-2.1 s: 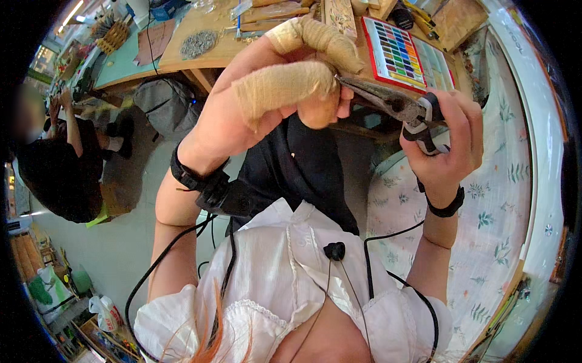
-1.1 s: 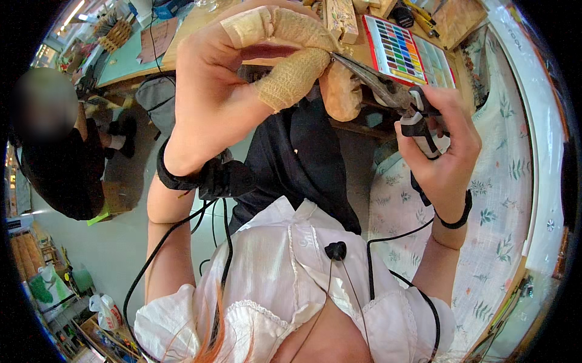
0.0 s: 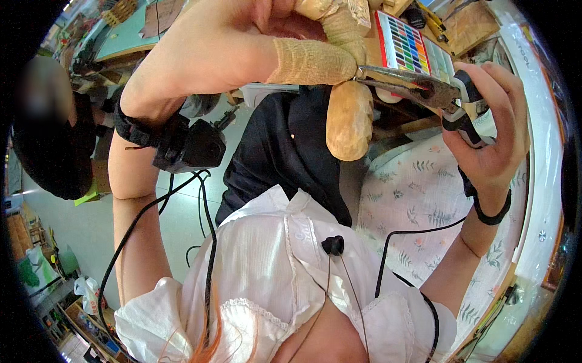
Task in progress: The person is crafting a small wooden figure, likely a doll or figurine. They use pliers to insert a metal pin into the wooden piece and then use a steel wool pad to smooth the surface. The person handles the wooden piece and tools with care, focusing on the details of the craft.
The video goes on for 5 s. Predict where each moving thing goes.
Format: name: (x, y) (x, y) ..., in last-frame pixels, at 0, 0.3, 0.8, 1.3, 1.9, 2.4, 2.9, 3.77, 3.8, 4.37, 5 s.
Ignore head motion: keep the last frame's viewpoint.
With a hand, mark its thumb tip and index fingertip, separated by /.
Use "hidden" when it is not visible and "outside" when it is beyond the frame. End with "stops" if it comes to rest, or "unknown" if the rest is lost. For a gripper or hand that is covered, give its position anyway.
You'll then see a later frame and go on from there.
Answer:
small carved wooden bread loaf: (349, 121) (353, 126) (362, 88) (362, 64) (362, 19) outside outside outside outside outside outside
needle-nose pliers with black and grey handles: (441, 94) (441, 96) (437, 89) (434, 81) (459, 56) (452, 24) outside (484, 7) (484, 8) (487, 8) (444, 4)
left hand: (339, 73)/(355, 62) (335, 81)/(358, 66) (332, 50)/(341, 37) (319, 38)/(329, 12) (312, 22)/outside (348, 14)/outside (330, 34)/outside (321, 34)/(308, 4) (321, 35)/(308, 4) (315, 35)/(303, 3) (327, 9)/outside
right hand: (458, 111)/(467, 68) (455, 110)/(466, 68) (446, 114)/(458, 67) (440, 111)/(458, 68) (458, 91)/(468, 53) (472, 63)/(467, 30) (487, 13)/(489, 12) (496, 28)/(499, 24) (496, 28)/(500, 24) (499, 30)/(500, 24) (462, 30)/(462, 9)

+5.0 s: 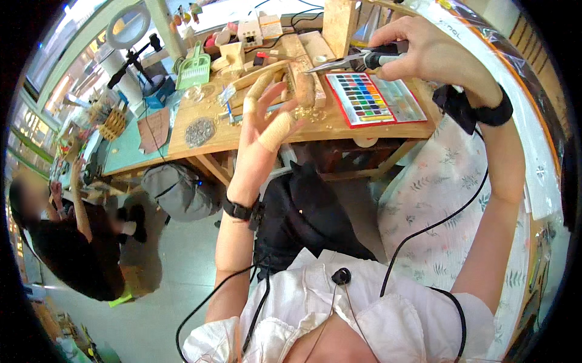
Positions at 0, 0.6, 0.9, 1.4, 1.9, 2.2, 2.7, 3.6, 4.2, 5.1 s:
small carved wooden bread loaf: (305, 89) (243, 13) outside (184, 109) (201, 106) stops
needle-nose pliers with black and grey handles: (362, 61) (341, 99) (341, 116) (333, 137) (303, 71) (296, 76) stops
clear round plastic lid: (256, 88) (256, 88) (256, 88) (256, 88) (256, 88) (256, 88) (234, 103) (198, 130) stops
left hand: (286, 113)/(269, 78) (248, 28)/(245, 8) outside (189, 111)/(184, 107) (202, 117)/(182, 99) (214, 142)/(180, 116) (213, 134)/(186, 121) (216, 141)/(176, 136) (213, 139)/(172, 139) (214, 140)/(178, 136)
right hand: (385, 72)/(379, 48) (334, 122)/(341, 95) (337, 131)/(343, 107) (330, 150)/(336, 128) (302, 81)/(318, 67) (293, 84)/(308, 63) (257, 101)/(263, 82) (196, 139)/(203, 109) (202, 147)/(196, 117) (204, 144)/(198, 119)

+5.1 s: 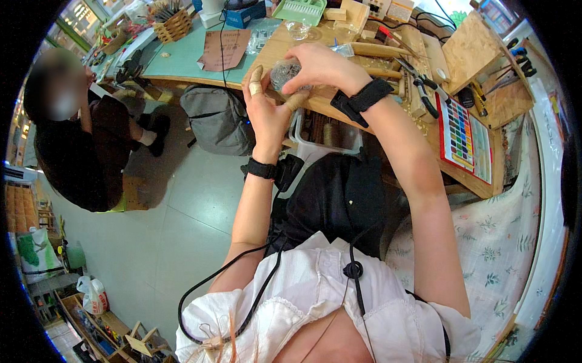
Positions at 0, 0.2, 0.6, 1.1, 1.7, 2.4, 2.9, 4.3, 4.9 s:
small carved wooden bread loaf: (299, 47) (299, 47) (299, 47) (299, 47) (297, 46) (295, 44) hidden (380, 105) (386, 142)
round clear container of metal pins: (286, 76) (284, 77) (280, 67) (294, 66) stops
thin brown cord: hidden hidden hidden (519, 59) (517, 69) (501, 250) (496, 243) (411, 74) hidden
left hand: (302, 93)/(261, 68) (303, 93)/(260, 68) (293, 96)/(279, 73) (283, 96)/(259, 69) (303, 107)/(288, 76) (286, 39)/(288, 36) (291, 37)/(293, 36) (387, 128)/(390, 82) (382, 146)/(398, 105)
right hand: (289, 91)/(290, 60) (290, 93)/(288, 62) (287, 85)/(292, 73) (514, 77)/(515, 70) (527, 89)/(527, 81) (517, 225)/(517, 228) (496, 220)/(501, 218) (411, 79)/(410, 71) (413, 94)/(427, 71)

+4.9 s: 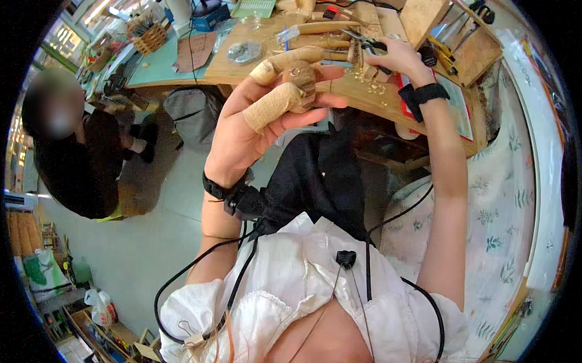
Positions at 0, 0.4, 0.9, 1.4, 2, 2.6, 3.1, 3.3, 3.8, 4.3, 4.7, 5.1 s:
small carved wooden bread loaf: (301, 83) (287, 87) (283, 48) (306, 6) (347, 5) (347, 11) (368, 22) (358, 22) (345, 54) (328, 31) (333, 24) (333, 27)
needle-nose pliers with black and grey handles: (373, 45) (366, 42) (404, 90) (407, 81) (415, 81) (416, 87) (412, 90) (414, 94) (411, 91) (397, 104) (403, 98) (401, 92)
left hand: (285, 82)/(309, 52) (270, 76)/(302, 54) (313, 53)/(311, 34) outside/(343, 13) outside/(384, 12) outside outside (389, 48)/(382, 13) (360, 37)/(366, 35) (358, 59)/(370, 35) (363, 63)/(365, 37) (358, 64)/(359, 44)
right hand: (369, 61)/(383, 39) (365, 51)/(380, 42) (408, 109)/(414, 73) (403, 99)/(425, 58) (409, 95)/(437, 63) (412, 100)/(438, 70) (407, 120)/(415, 79) (407, 123)/(414, 82) (405, 118)/(417, 79) (390, 131)/(391, 96) (397, 124)/(409, 89) (399, 121)/(414, 86)

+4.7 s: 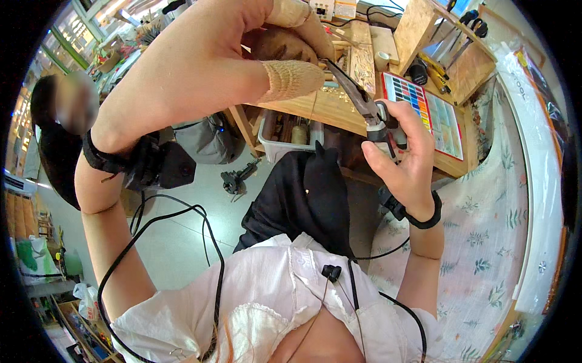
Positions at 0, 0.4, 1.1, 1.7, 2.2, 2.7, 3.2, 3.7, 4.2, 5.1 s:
small carved wooden bread loaf: (282, 48) (284, 51) (258, 80) (245, 89) (260, 77) hidden hidden (248, 53) (181, 103) (232, 103)
needle-nose pliers with black and grey handles: (373, 116) (372, 110) (362, 122) (363, 111) (365, 116) (369, 116) (374, 122) (363, 117) (280, 64) (274, 63)
left hand: (310, 83)/(320, 56) (309, 84)/(316, 65) (279, 105)/(291, 85) (267, 59)/(275, 84) (275, 110)/(295, 69) (272, 67)/(283, 80) (244, 63)/(292, 85) (263, 83)/(280, 42) (193, 103)/(192, 90) (245, 106)/(239, 80)
right hand: (366, 142)/(379, 106) (370, 139)/(385, 104) (363, 143)/(378, 109) (372, 129)/(381, 94) (364, 148)/(371, 109) (368, 145)/(377, 107) (373, 140)/(387, 101) (366, 149)/(372, 109) (287, 71)/(297, 64) (279, 73)/(292, 59)

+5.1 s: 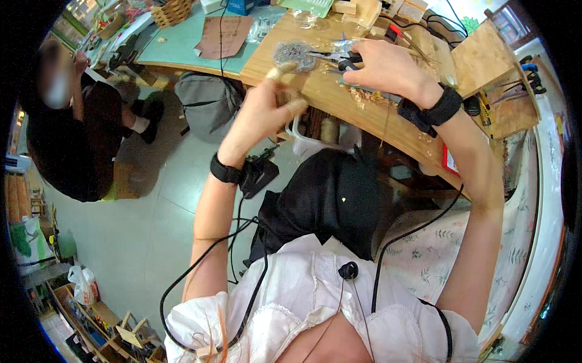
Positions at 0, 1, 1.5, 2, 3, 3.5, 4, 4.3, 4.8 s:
small carved wooden bread loaf: (284, 96) hidden hidden hidden (359, 152) (331, 136) (353, 162) (372, 179) (398, 201)
needle-nose pliers with black and grey handles: (344, 58) (364, 53) (423, 62) (420, 57) (443, 87) stops
thin brown cord: (383, 113) (383, 113) (383, 113) (383, 113) (383, 113) (382, 100) (414, 129) (424, 214) (426, 218)
left hand: (302, 104)/(295, 68) (295, 46)/(288, 42) (292, 50)/(288, 43) (297, 37)/(287, 40) (354, 111)/(383, 126) (304, 107)/(351, 93) (366, 185)/(367, 108) (347, 167)/(390, 129) (393, 219)/(405, 143)
right hand: (350, 73)/(362, 58) (371, 69)/(377, 50) (419, 73)/(427, 73) (418, 60)/(429, 49) (424, 116)/(414, 108) (389, 65)/(393, 70) (426, 123)/(419, 116) (435, 187)/(429, 173) (426, 200)/(437, 192)

